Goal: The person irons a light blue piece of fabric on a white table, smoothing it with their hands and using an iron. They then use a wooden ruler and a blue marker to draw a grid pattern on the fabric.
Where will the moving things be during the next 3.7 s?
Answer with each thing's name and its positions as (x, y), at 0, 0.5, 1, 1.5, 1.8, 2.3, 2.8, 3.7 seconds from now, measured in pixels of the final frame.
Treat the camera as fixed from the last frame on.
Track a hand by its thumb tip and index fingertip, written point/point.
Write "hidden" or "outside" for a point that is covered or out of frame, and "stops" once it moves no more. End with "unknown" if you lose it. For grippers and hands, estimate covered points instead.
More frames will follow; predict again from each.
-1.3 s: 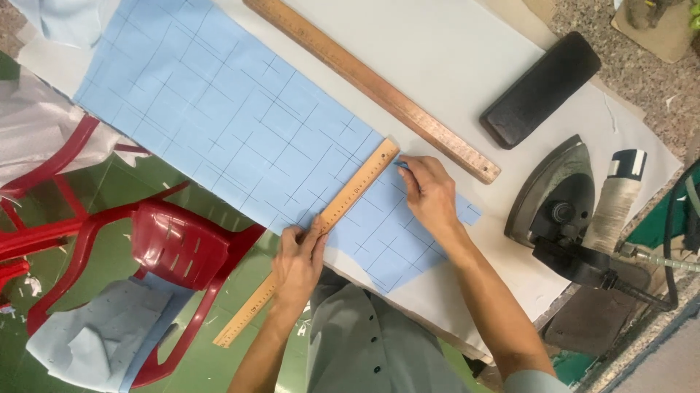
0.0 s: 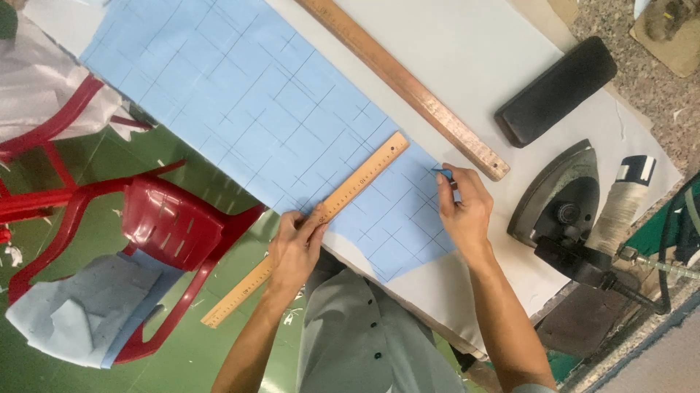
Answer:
light wooden ruler with black markings: (305, 230) (304, 245) (303, 244) (303, 245) (259, 206) (260, 190) stops
small blue marker: (446, 175) (430, 200) (417, 195) (417, 189) (439, 170) (388, 113) (361, 109) (357, 107)
left hand: (324, 227)/(321, 208) (323, 240)/(320, 221) (324, 238)/(322, 225) (324, 238)/(322, 227) (277, 198)/(273, 182) (284, 185)/(278, 168) stops
right hand: (442, 176)/(442, 166) (427, 201)/(426, 195) (414, 197)/(414, 192) (414, 192)/(414, 187) (433, 172)/(433, 167) (382, 115)/(385, 109) (361, 113)/(358, 104) (360, 112)/(357, 102)

